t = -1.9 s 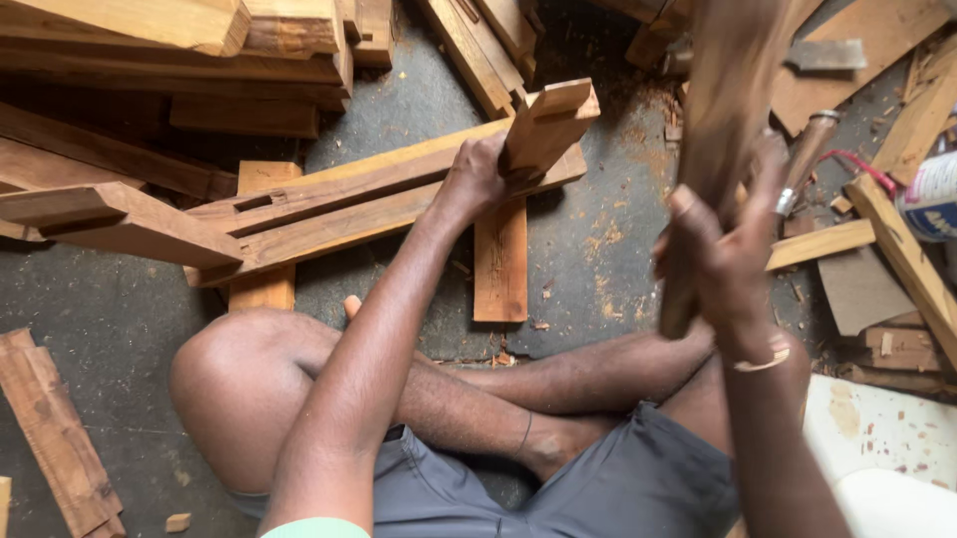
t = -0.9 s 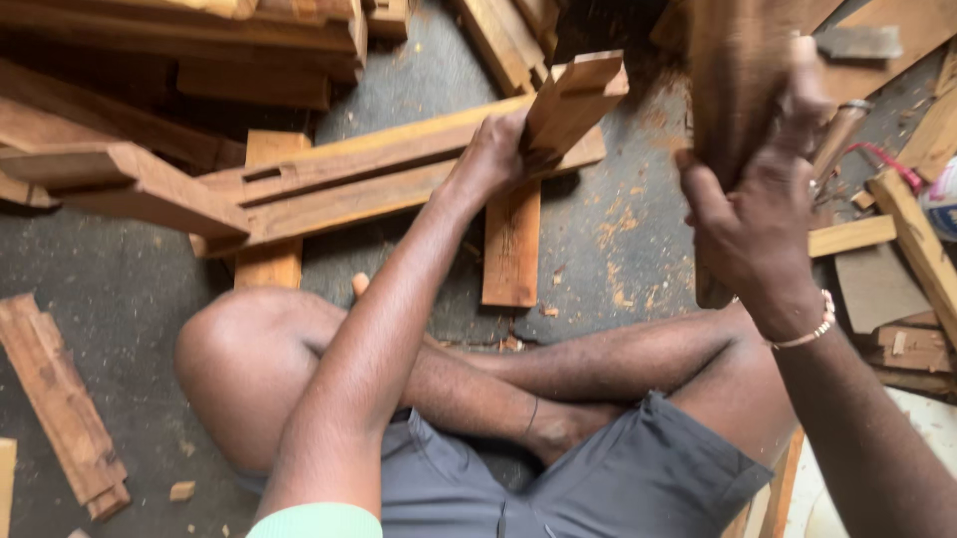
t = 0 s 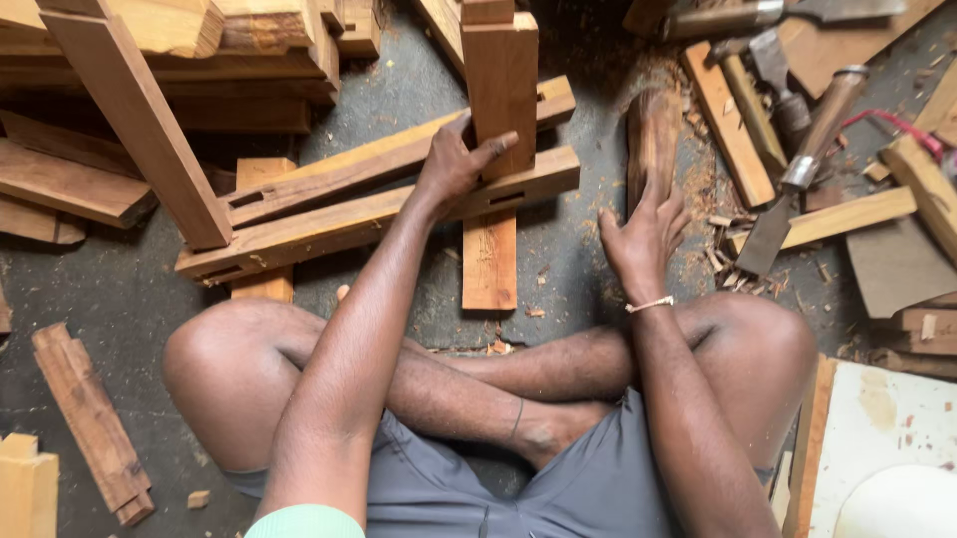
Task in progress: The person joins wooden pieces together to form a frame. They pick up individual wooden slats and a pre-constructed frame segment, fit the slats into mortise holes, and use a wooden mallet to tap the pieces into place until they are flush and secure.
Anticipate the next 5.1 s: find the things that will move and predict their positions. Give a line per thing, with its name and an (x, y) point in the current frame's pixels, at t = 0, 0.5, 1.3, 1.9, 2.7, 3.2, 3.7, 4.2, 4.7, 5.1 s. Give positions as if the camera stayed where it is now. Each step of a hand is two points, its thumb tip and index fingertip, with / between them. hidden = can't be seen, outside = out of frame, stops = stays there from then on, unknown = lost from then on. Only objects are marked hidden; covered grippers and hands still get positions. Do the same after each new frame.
club-shaped wooden mallet: (652, 161) (653, 162) (315, 243) (340, 224) (542, 153) (501, 169) (552, 215) (576, 165) (629, 181) (634, 179)
short wide tenoned slat: (501, 90) (499, 92) (425, 181) (425, 181) (493, 150) (498, 145) (519, 139) (544, 157) (494, 101) (495, 102)
long narrow tenoned slat: (142, 123) (160, 131) (83, 267) (83, 267) (83, 267) (83, 267) (83, 267) (83, 267) (160, 177) (244, 145)
long mortised wooden rail: (377, 217) (377, 221) (354, 244) (350, 235) (351, 232) (351, 232) (351, 232) (368, 237) (365, 228) (371, 220)
left hand: (513, 141)/(487, 117) (502, 133)/(474, 117) (466, 225)/(453, 202) (468, 208)/(462, 189) (524, 167)/(513, 128) (509, 168)/(495, 142) (509, 172)/(493, 144) (488, 219)/(485, 175) (466, 227)/(437, 197) (471, 212)/(445, 176)
right hand: (600, 217)/(655, 164) (602, 210)/(672, 158) (549, 255)/(558, 133) (551, 237)/(536, 173) (645, 190)/(654, 157) (603, 221)/(613, 114) (624, 192)/(627, 141) (632, 190)/(709, 125) (621, 195)/(688, 154) (619, 192)/(691, 146)

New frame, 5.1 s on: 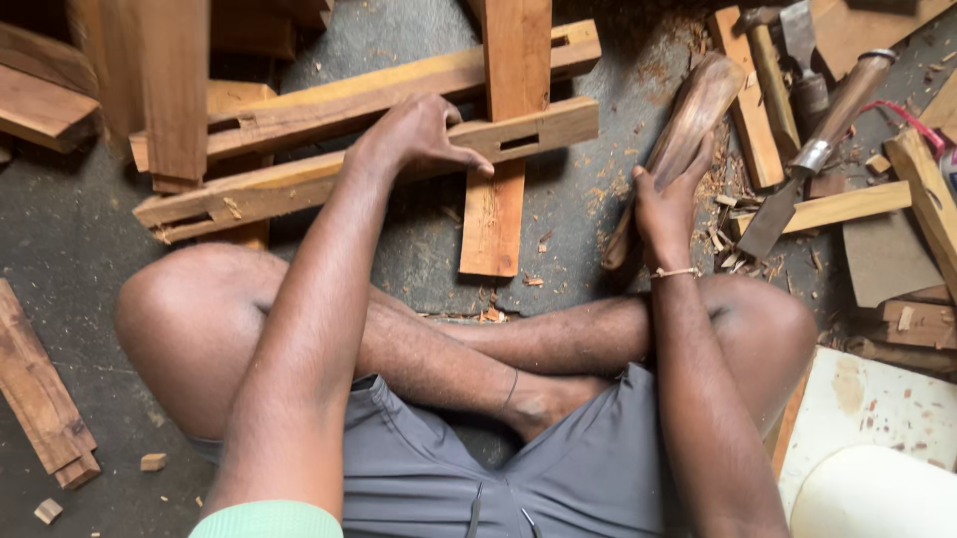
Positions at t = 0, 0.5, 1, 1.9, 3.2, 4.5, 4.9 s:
club-shaped wooden mallet: (677, 152) (669, 121) (627, 134) stops
short wide tenoned slat: (517, 52) (521, 13) (514, 22) (536, 94) (556, 91) (582, 185) (501, 153)
long mortised wooden rail: (366, 170) (375, 172) (376, 173) (384, 186) (357, 182) (348, 161) (348, 161)
left hand: (478, 173)/(450, 131) (490, 181)/(453, 138) (487, 185)/(455, 133) (486, 200)/(461, 148) (456, 152)/(461, 136) (513, 219)/(512, 155) (492, 191)/(479, 138)
right hand: (635, 168)/(717, 127) (631, 180)/(681, 139) (629, 163)/(664, 134) (586, 123)/(663, 46) (513, 102)/(579, 45) (638, 184)/(595, 163) (466, 278)/(462, 295)

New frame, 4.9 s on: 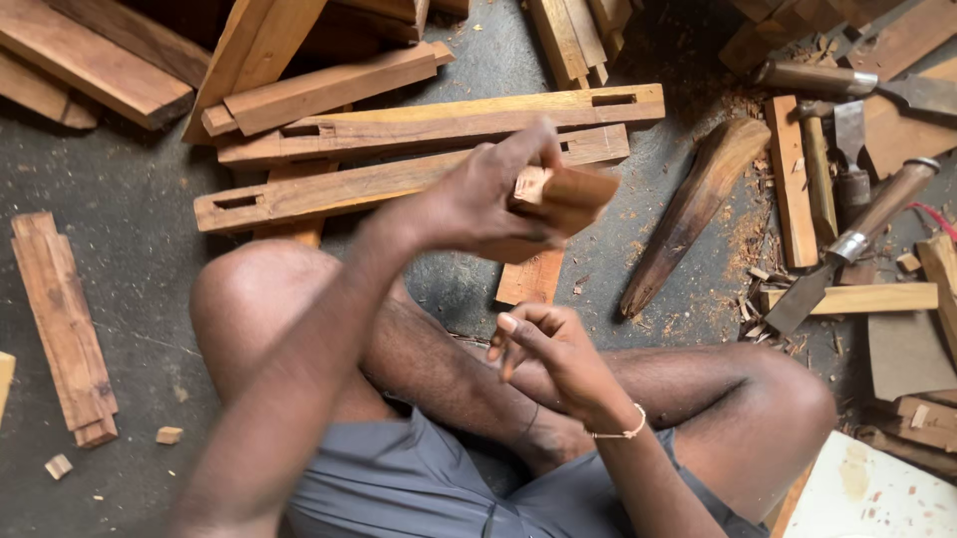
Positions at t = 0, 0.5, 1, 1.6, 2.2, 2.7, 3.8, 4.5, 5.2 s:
club-shaped wooden mallet: (691, 209) (691, 209) (691, 209) (691, 209) (691, 209) (691, 209) (702, 199) outside outside
short wide tenoned slat: (561, 202) (453, 241) (445, 238) (443, 242) (432, 244) (412, 254) stops
wide chisel with metal-capped wooden handle: (849, 247) (849, 247) (849, 247) (849, 247) (844, 225) (495, 250) (446, 258) (462, 251) (447, 268)
left hand: (549, 237)/(542, 184) (533, 267)/(518, 197) (465, 252)/(507, 204) (473, 275)/(503, 223) (510, 271)/(518, 193) (465, 153)/(484, 150) (478, 237)/(459, 245) (508, 236)/(498, 244) (497, 249)/(484, 266)
right hand: (508, 316)/(500, 331) (553, 246)/(590, 214) (550, 246)/(572, 205) (578, 246)/(598, 212) (802, 252)/(830, 258) (538, 306)/(526, 269) (671, 234)/(703, 222) outside outside

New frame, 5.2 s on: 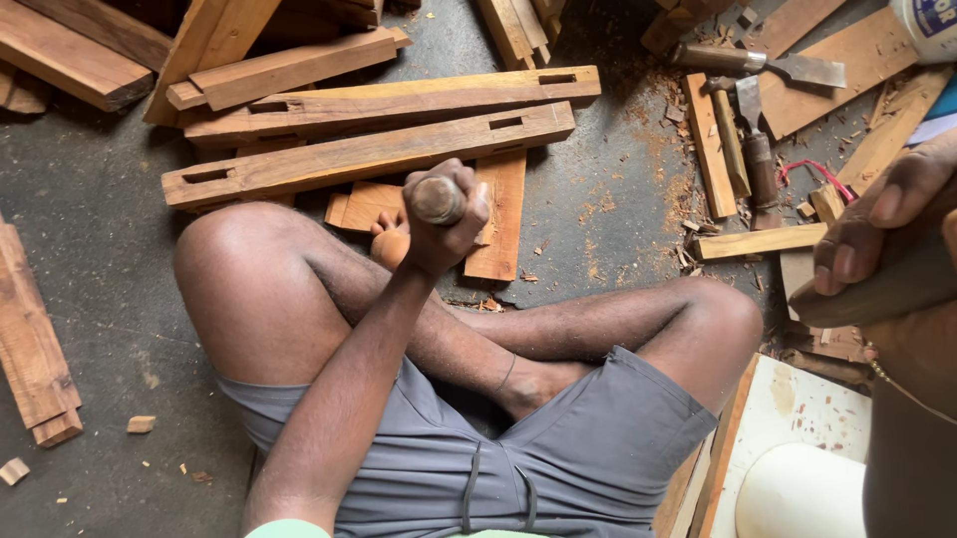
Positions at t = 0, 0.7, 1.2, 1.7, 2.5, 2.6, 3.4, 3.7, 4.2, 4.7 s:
club-shaped wooden mallet: (900, 276) (885, 163) (810, 158) (552, 168) (688, 170) (857, 249) (847, 275) (855, 311) (827, 285) (701, 165)
wide chisel with metal-capped wooden handle: (444, 206) (464, 199) (485, 209) (487, 189) (495, 206) (503, 204) (437, 189) (452, 193) (474, 182) (455, 180)
left hand: (486, 191)/(476, 207) (503, 186)/(488, 200) (520, 197)/(500, 200) (521, 201)/(506, 169) (531, 216)/(511, 196) (532, 212)/(509, 200) (470, 164)/(461, 165) (497, 175)/(483, 191) (511, 181)/(481, 154) (500, 167)/(477, 155)
right hand: outside/(907, 245) (706, 243)/(708, 189) (632, 239)/(660, 143) (615, 294)/(621, 220) (671, 264)/(698, 193) (699, 270)/(729, 194) (798, 311)/(778, 312) (917, 247)/(864, 281) (798, 243)/(800, 226) (673, 235)/(706, 160)

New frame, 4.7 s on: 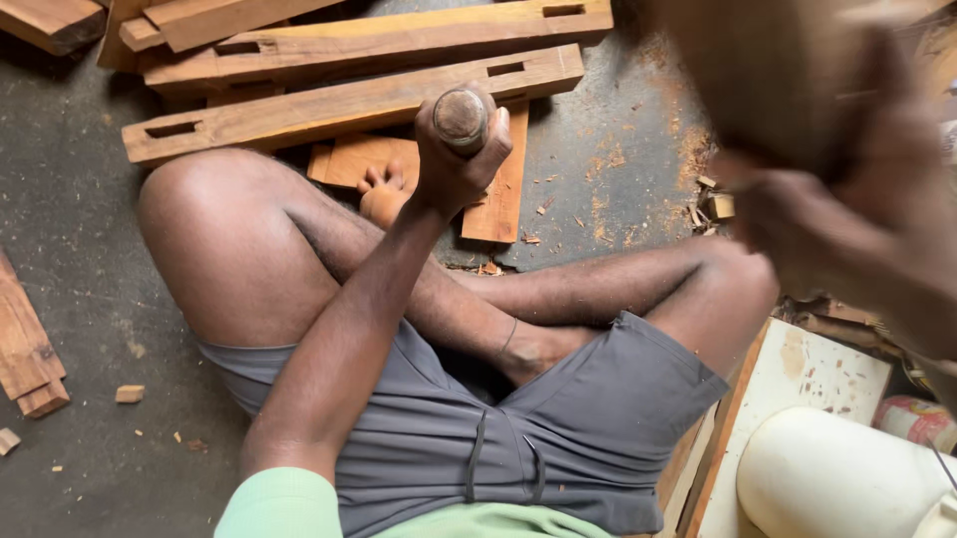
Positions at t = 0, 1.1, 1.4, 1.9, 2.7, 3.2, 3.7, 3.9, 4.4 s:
club-shaped wooden mallet: (763, 90) hidden hidden (665, 127) stops
short wide tenoned slat: (392, 161) (392, 161) (392, 161) (385, 172) (539, 128) (540, 123) (570, 88) (558, 89) outside
wide chisel with metal-capped wooden handle: (461, 124) (553, 131) (570, 151) (673, 78) (754, 134) (680, 165) stops
left hand: (509, 113)/(483, 99) (591, 135)/(575, 136) (597, 153)/(583, 158) (483, 189)/(486, 179) (531, 175)/(528, 97) (548, 114)/(502, 90) (538, 103)/(524, 58) (516, 68)/(530, 33) outside
right hand: (721, 178)/(763, 87) (443, 224)/(436, 138) (437, 181)/(440, 122) (622, 153)/(641, 144) (694, 137)/(750, 116) (535, 165)/(543, 113) (577, 145)/(578, 90) (540, 160)/(570, 82) (622, 114)/(662, 79)

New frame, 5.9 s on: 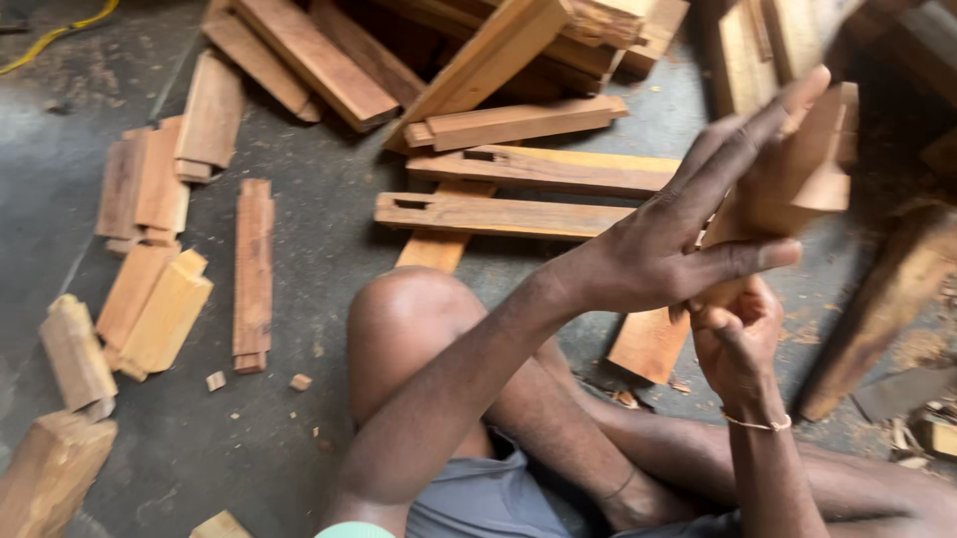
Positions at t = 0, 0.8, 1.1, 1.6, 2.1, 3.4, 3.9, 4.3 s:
short wide tenoned slat: (778, 187) (403, 31) (361, 99) (374, 127) (384, 140) (388, 153) stops
long mortised wooden rail: (576, 221) (580, 195) (589, 201) (603, 206) stops
left hand: (785, 269)/(754, 114) (420, 68)/(402, 9) (324, 82)/(337, 57) (339, 120)/(357, 101) (362, 138)/(373, 116) (427, 208)/(412, 173) (419, 212)/(412, 179) (423, 225)/(406, 197)
right hand: (716, 308)/(712, 274) (643, 255)/(677, 189) (682, 236)/(718, 184) (679, 248)/(705, 195) (689, 244)/(704, 195) (703, 248)/(712, 200) (725, 249)/(719, 199) (808, 256)/(847, 194)

